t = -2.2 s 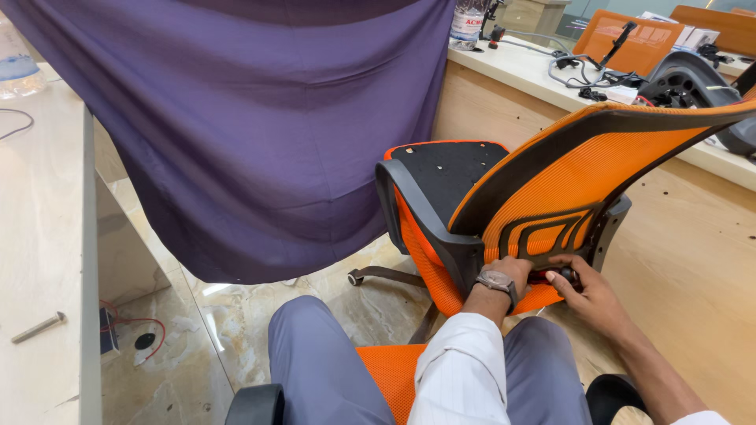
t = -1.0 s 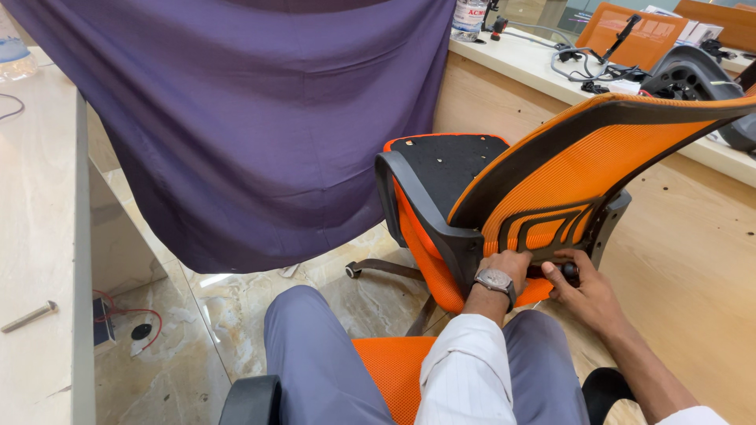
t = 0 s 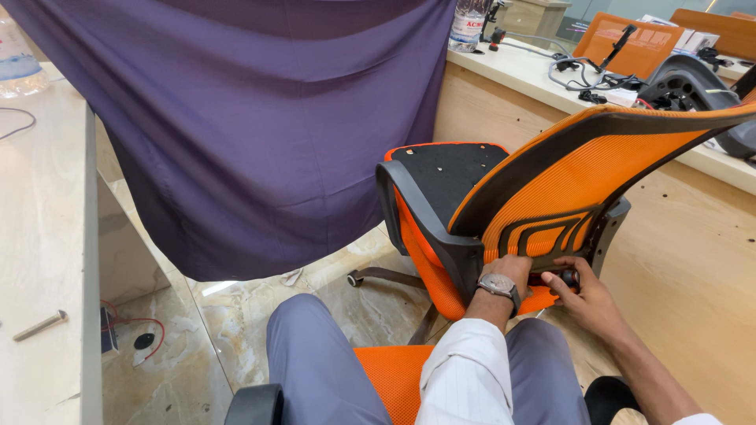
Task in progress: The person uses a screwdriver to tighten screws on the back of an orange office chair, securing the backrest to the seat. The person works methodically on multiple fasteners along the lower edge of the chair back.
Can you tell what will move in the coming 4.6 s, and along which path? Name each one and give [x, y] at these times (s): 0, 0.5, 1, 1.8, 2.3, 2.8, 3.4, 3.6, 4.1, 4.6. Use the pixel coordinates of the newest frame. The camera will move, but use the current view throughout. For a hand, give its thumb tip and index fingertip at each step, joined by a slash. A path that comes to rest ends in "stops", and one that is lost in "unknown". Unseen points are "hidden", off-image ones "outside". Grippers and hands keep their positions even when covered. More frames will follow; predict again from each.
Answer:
red and black screwdriver: [555, 277] [558, 279] [562, 278] [556, 272] [552, 275] [550, 273] [553, 287] [547, 285] [549, 294] [545, 307]
left hand: [528, 292]/[525, 271] [539, 295]/[529, 270] [538, 295]/[535, 277] [528, 282]/[536, 267] [539, 294]/[539, 266] [522, 283]/[523, 265] [528, 297]/[521, 280] [527, 304]/[519, 285] stops
right hand: [548, 278]/[558, 264] [545, 279]/[557, 257] [547, 274]/[554, 269] [548, 278]/[558, 257] [543, 280]/[546, 262] [548, 280]/[557, 254] [543, 291]/[539, 286] [543, 286]/[542, 280] [535, 291]/[542, 284] [533, 318]/[534, 302]

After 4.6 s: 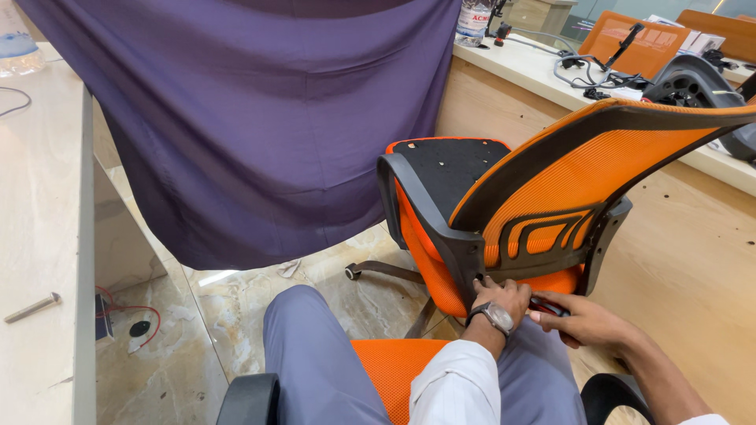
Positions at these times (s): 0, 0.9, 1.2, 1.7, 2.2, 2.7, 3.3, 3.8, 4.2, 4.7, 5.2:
red and black screwdriver: [545, 306] [531, 306] [530, 318] [533, 320] [532, 320] [532, 321] [533, 324] [527, 329] [539, 314] [529, 306] [528, 303]
left hand: [522, 304]/[518, 289] [501, 291]/[501, 285] [496, 293]/[496, 289] [502, 294]/[503, 288] [505, 294]/[503, 284] [502, 296]/[499, 285] [498, 301]/[498, 294] [499, 300]/[499, 296] [502, 298]/[504, 295] [504, 297]/[508, 290] [506, 306]/[508, 292]
right hand: [533, 317]/[534, 301] [538, 314]/[527, 298] [539, 335]/[530, 307] [541, 355]/[526, 304] [540, 353]/[530, 304] [539, 357]/[527, 307] [545, 332]/[532, 314] [528, 362]/[523, 319] [541, 297]/[537, 317] [526, 311]/[526, 323] [522, 310]/[526, 319]

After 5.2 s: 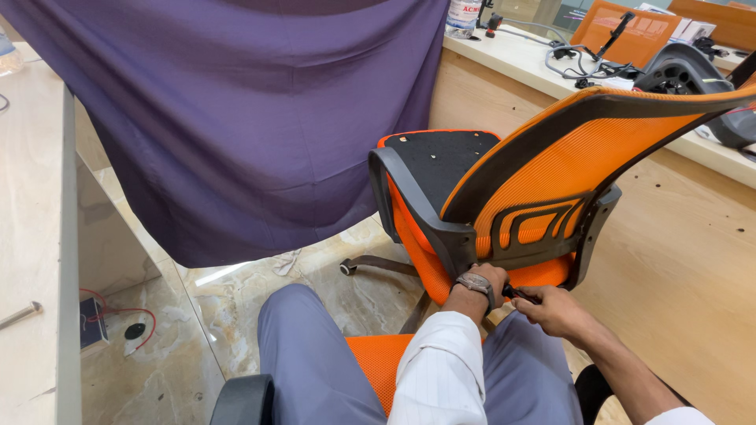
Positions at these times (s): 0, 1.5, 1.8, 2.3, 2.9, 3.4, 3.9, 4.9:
red and black screwdriver: [521, 294] [530, 269] [532, 268] [533, 264] [531, 265] [538, 261] stops
left hand: [499, 297]/[502, 284] [487, 275]/[490, 273] [489, 272]/[490, 268] [493, 268]/[497, 265] [523, 275]/[524, 255] [518, 276]/[516, 255] [520, 272]/[519, 250] [519, 272]/[526, 252]
right hand: [515, 301]/[519, 310] [531, 276]/[535, 263] [530, 274]/[535, 258] [531, 270]/[538, 253] [541, 253]/[537, 244] [530, 269]/[546, 237] [537, 264]/[551, 238] [535, 272]/[550, 240]

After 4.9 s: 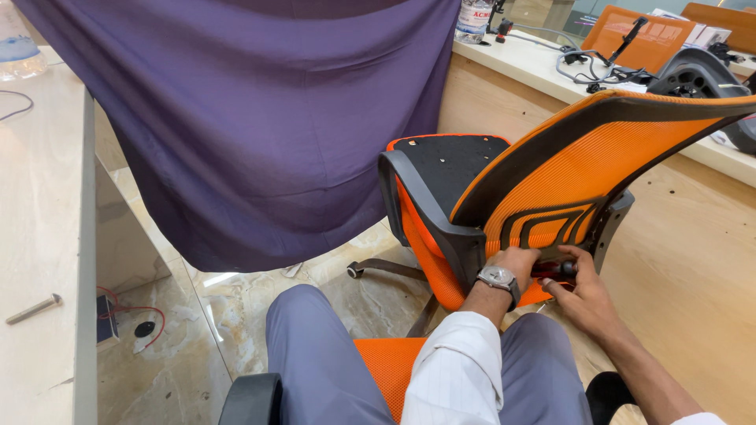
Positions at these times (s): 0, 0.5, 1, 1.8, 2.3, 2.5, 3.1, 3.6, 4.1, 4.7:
left hand: [530, 277]/[536, 257] [529, 281]/[534, 262] [525, 279]/[519, 256] [531, 285]/[522, 266] [530, 280]/[524, 264] [529, 280]/[520, 265] [534, 284]/[522, 263] [530, 288]/[522, 260] [513, 271]/[521, 260] [533, 291]/[525, 268]
right hand: [546, 278]/[561, 245] [548, 276]/[566, 252] [536, 277]/[549, 262] [546, 279]/[560, 259] [548, 271]/[548, 255] [555, 259]/[561, 247] [552, 261]/[562, 263] [548, 268]/[558, 255] [540, 273]/[551, 253] [558, 264]/[563, 253]

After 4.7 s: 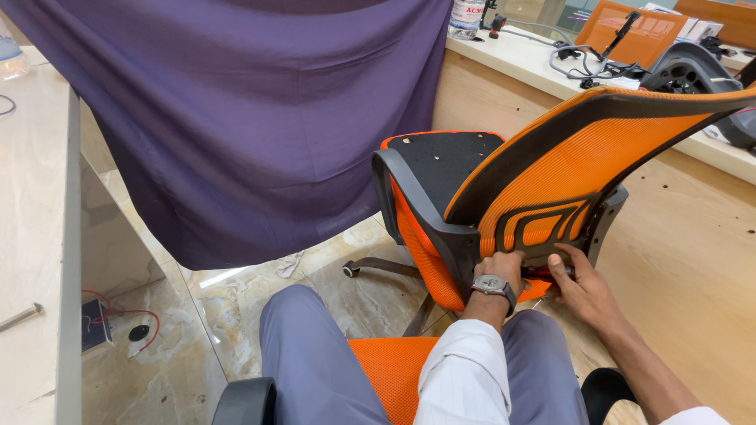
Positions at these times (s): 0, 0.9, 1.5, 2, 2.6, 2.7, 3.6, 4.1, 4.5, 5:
left hand: [529, 287]/[520, 264] [524, 279]/[519, 262] [521, 279]/[520, 262] [521, 276]/[523, 258] [522, 279]/[522, 258] [524, 285]/[518, 260] [528, 287]/[522, 262] [525, 285]/[516, 264] [516, 279]/[514, 256] [523, 288]/[511, 265]
right hand: [552, 259]/[558, 249] [547, 274]/[551, 244] [540, 277]/[553, 243] [547, 276]/[549, 258] [538, 272]/[543, 261] [545, 266]/[555, 248] [548, 276]/[545, 260] [544, 269]/[557, 258] [548, 266]/[566, 249] [536, 273]/[550, 248]

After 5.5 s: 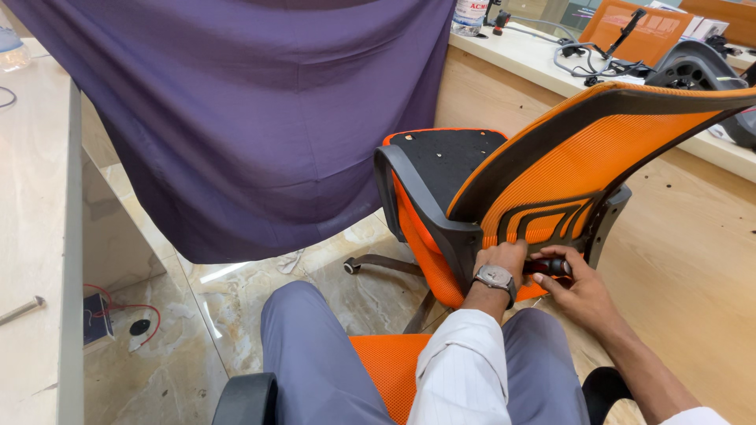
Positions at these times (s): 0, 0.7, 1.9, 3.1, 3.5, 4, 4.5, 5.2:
right hand: [538, 276]/[544, 253] [546, 263]/[557, 250] [541, 275]/[549, 245] [540, 262]/[555, 249] [541, 266]/[557, 245] [540, 267]/[555, 252] [533, 275]/[548, 255] [538, 269]/[544, 254]

